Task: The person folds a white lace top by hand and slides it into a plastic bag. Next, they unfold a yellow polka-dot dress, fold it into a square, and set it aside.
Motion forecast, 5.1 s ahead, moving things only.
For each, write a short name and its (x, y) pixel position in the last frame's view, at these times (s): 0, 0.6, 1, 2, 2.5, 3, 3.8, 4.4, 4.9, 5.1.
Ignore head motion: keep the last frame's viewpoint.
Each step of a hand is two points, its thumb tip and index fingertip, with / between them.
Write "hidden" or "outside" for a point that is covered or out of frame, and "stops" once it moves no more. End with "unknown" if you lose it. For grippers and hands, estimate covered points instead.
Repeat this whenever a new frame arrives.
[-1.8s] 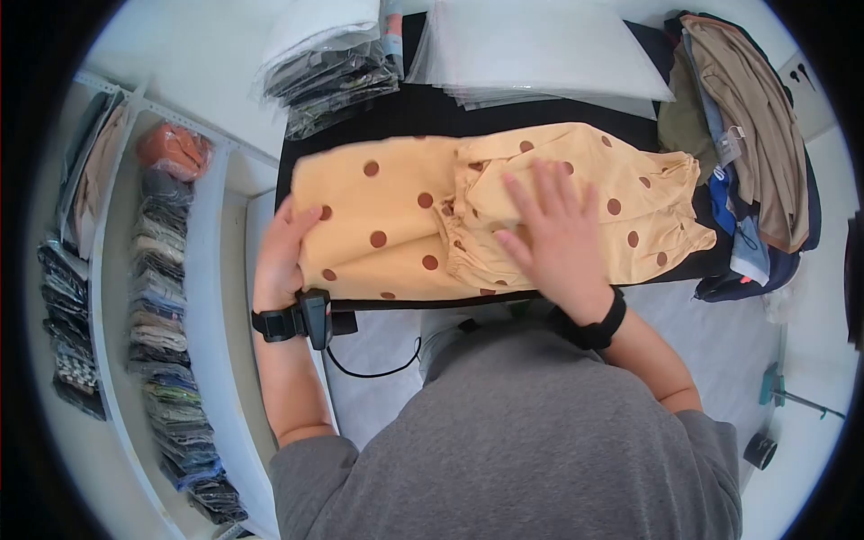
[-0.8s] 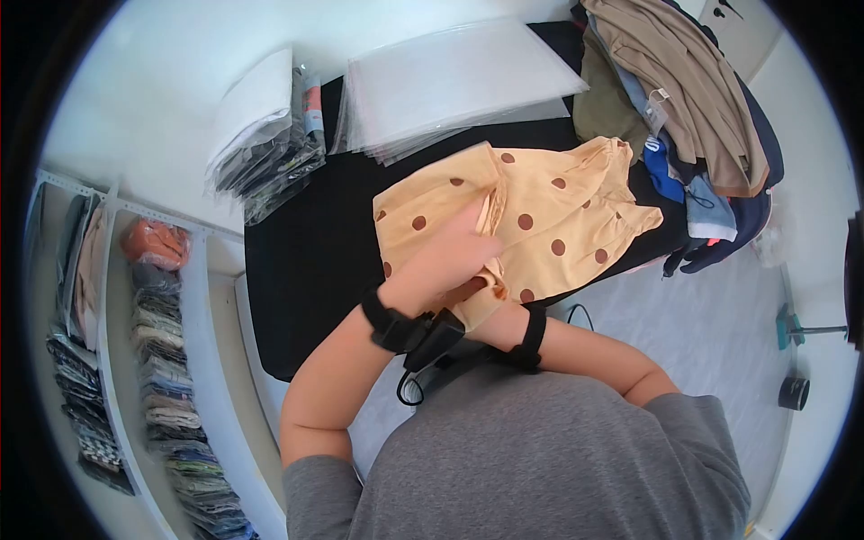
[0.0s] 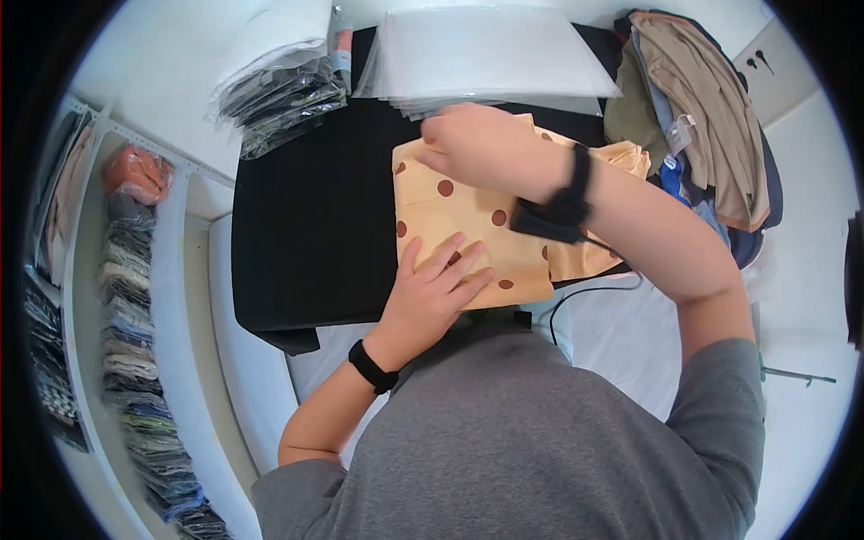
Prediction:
yellow polka-dot dress: (493, 216) (492, 202) (511, 203) (614, 206) (594, 204) (574, 197) (637, 140) (527, 182) (528, 185) (522, 189)
left hand: (456, 295)/(488, 273) (465, 300)/(489, 283) (375, 231)/(372, 210) (609, 217)/(629, 170) (607, 223)/(611, 172) (582, 234)/(596, 193) (580, 198)/(574, 136) (510, 248)/(523, 211) (469, 172)/(461, 172) (441, 155)/(417, 142)
right hand: (424, 154)/(445, 148) (418, 144)/(408, 127) (511, 238)/(508, 199) (641, 204)/(605, 169) (666, 208)/(625, 204) (620, 232)/(634, 205) (592, 237)/(614, 180) (594, 175)/(583, 175) (569, 212)/(557, 214) (569, 220)/(565, 228)

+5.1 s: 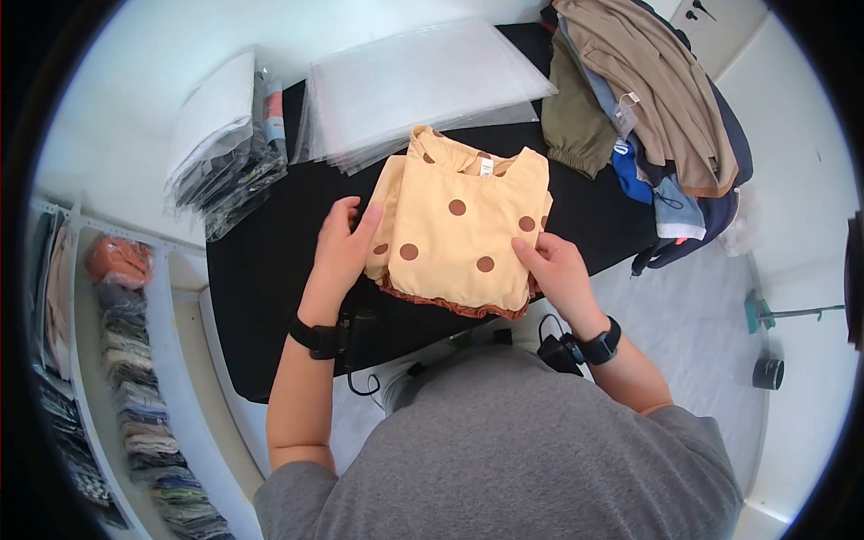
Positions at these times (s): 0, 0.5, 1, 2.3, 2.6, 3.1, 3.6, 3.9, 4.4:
yellow polka-dot dress: (462, 224) (467, 227) (467, 222) (440, 231) (434, 228) (435, 235) (432, 239) stops
left hand: (376, 210)/(354, 200) (422, 217)/(432, 216) (447, 282)/(441, 215) (412, 285)/(410, 222) unknown
right hand: (515, 245)/(515, 251) (535, 220)/(510, 222) (517, 204)/(501, 201) (502, 219)/(479, 224) (475, 198)/(453, 199) (475, 216)/(448, 209) (481, 183)/(454, 196) (482, 186)/(455, 200) (475, 230)/(452, 219)

